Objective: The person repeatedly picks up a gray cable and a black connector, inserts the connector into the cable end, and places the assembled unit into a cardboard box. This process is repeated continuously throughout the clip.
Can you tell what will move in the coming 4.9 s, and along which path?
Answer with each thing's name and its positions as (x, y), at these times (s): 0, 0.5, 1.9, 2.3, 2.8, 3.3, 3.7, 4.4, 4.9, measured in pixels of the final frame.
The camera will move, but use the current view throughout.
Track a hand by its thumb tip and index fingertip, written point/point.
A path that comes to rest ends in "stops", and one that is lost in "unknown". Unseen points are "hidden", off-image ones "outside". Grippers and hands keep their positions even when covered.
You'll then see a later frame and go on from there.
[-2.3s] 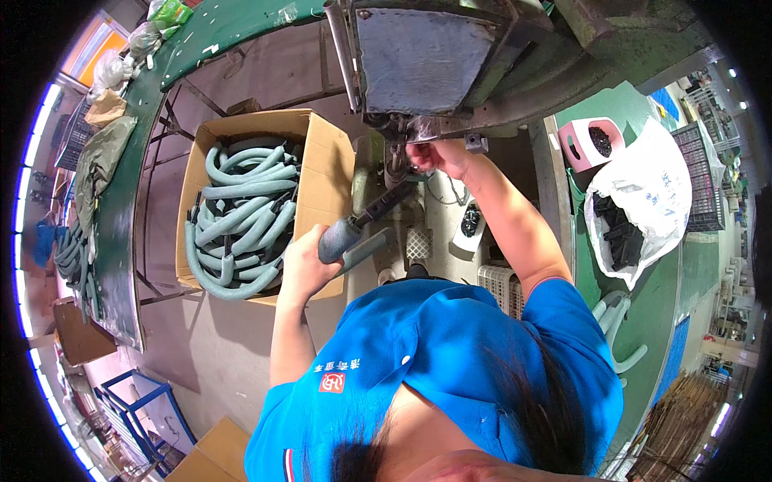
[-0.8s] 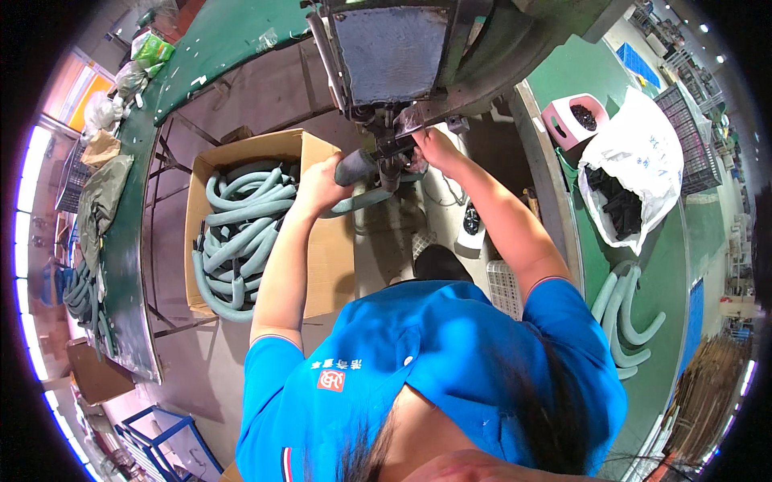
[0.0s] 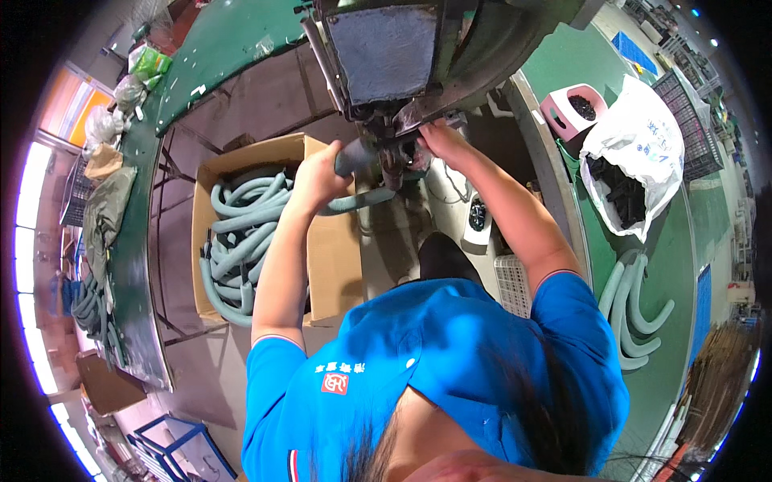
curved gray padded tube: (338, 175) (379, 286) (532, 268) (508, 306) (416, 281) (375, 321) (362, 316) (358, 319) (364, 326)
black plastic connector: (398, 141) (444, 293) hidden (476, 191) (399, 224) (351, 245) (330, 232) (331, 238) (335, 245)
left hand: (349, 180)/(344, 156) (402, 317)/(405, 299) (584, 228)/(548, 141) (553, 276)/(529, 214) (429, 254)/(405, 214) (395, 314)/(377, 268) (387, 313)/(369, 259) (381, 320)/(358, 250) (386, 325)/(366, 270)
right hand: (416, 124)/(415, 138) (442, 275)/(454, 307) (489, 325)/(485, 294) (466, 326)/(458, 299) (464, 244)/(464, 254) (460, 183)/(442, 180) (430, 148)/(421, 152) (423, 140)/(417, 140) (410, 114)/(407, 114)

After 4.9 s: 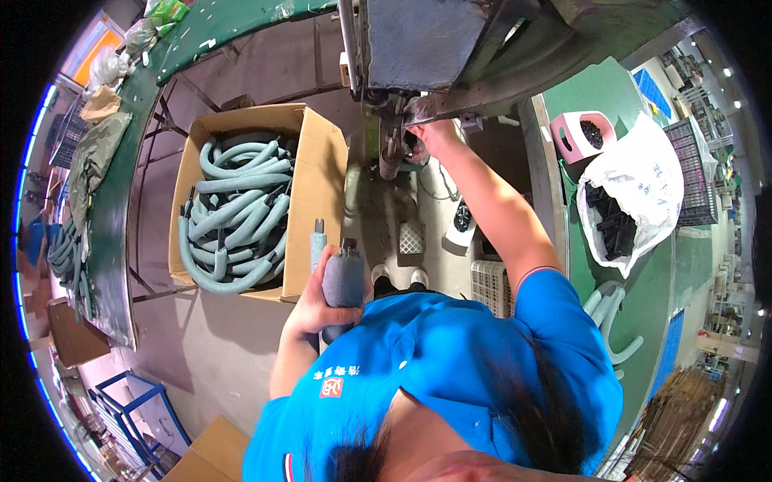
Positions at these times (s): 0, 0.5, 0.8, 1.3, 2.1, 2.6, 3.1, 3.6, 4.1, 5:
curved gray padded tube: (338, 313) (330, 322) (335, 325) (332, 322) (358, 314) (408, 294) (439, 306) (452, 311) (432, 321) (374, 307)
black plastic connector: (320, 225) (313, 240) (322, 236) (316, 243) (352, 225) (441, 230) (459, 219) (482, 213) (447, 211) (456, 270)
black plastic connector: hidden hidden hidden hidden hidden hidden (607, 231) (521, 265) (509, 274) (479, 291)
left hand: (361, 317)/(347, 256) (350, 325)/(332, 266) (356, 328)/(336, 267) (353, 327)/(331, 266) (375, 320)/(363, 257) (419, 305)/(419, 238) (454, 321)/(449, 249) (461, 339)/(480, 291) (447, 343)/(473, 304) (389, 317)/(381, 297)
right hand: (420, 102)/(417, 101) (421, 146)/(413, 143) (413, 143)/(407, 142) (410, 111)/(397, 104) (457, 128)/(448, 126) (602, 224)/(605, 226) (597, 227)/(600, 231) (539, 240)/(530, 257) (511, 251)/(521, 256) (485, 268)/(492, 288)

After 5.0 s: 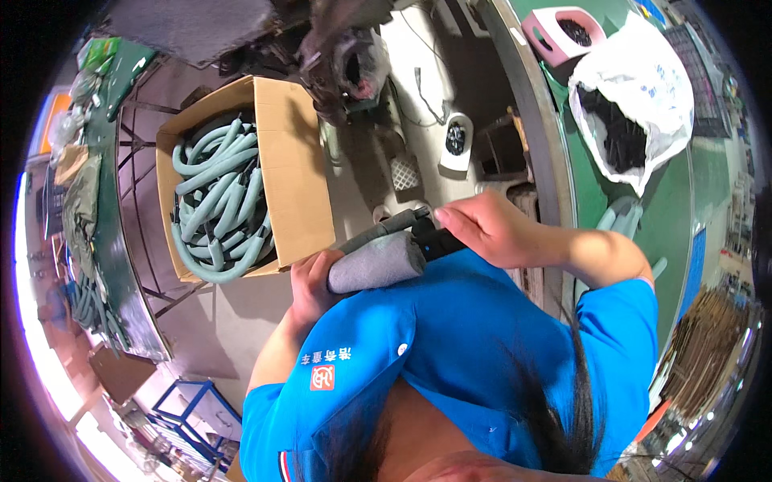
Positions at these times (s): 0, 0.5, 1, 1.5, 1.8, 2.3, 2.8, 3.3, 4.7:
curved gray padded tube: (338, 272) (291, 254) (296, 154) (291, 138) (289, 142) (284, 138) (282, 156) (296, 136) (347, 237)
black plastic connector: (422, 211) (362, 127) hidden hidden hidden hidden hidden hidden hidden
black plastic connector: (439, 240) (384, 227) (341, 94) (339, 83) (335, 79) (333, 83) (326, 83) (331, 77) (363, 230)
left hand: (357, 278)/(342, 260) (302, 251)/(285, 242) (295, 157)/(273, 131) (288, 136)/(264, 114) (289, 141)/(267, 120) (287, 137)/(271, 115) (295, 127)/(295, 98) (297, 121)/(283, 95) (341, 251)/(339, 229)
right hand: (438, 212)/(458, 232) (385, 204)/(404, 205) (337, 72)/(348, 76) (343, 58)/(337, 49) (334, 55)/(338, 61) (353, 67)/(340, 58) (350, 59)/(345, 47) (338, 57)/(339, 53) (348, 205)/(370, 230)

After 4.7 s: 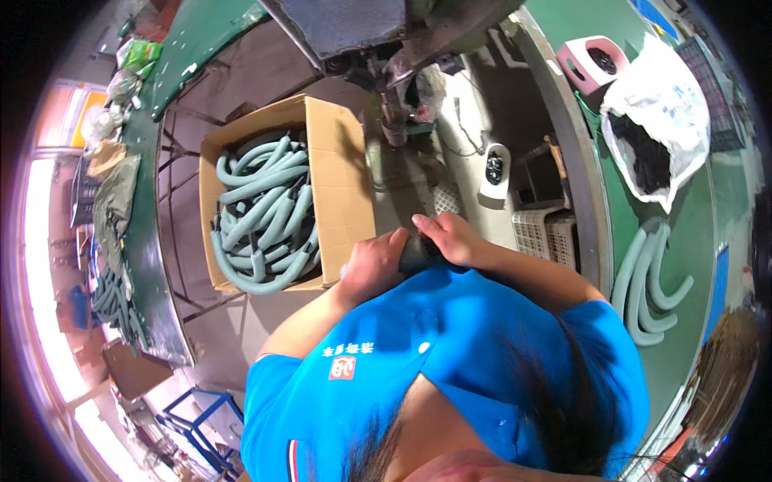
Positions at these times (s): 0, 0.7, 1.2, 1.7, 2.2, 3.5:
curved gray padded tube: (398, 255) (214, 192) (233, 173) (252, 155) (271, 139) (271, 139)
curved gray padded tube: (638, 283) (638, 283) (649, 294) (529, 242) (491, 247) (400, 240)
black plastic connector: hidden hidden hidden hidden (647, 152) (437, 206)
left hand: (402, 263)/(402, 241) (273, 180)/(254, 143) (551, 243)/(561, 225) (538, 249)/(542, 175) (493, 253)/(485, 219) (411, 263)/(410, 209)
right hand: (415, 217)/(431, 244) (578, 228)/(584, 228) (632, 276)/(645, 274) (638, 181)/(636, 182) (641, 161)/(648, 160) (437, 170)/(440, 187)

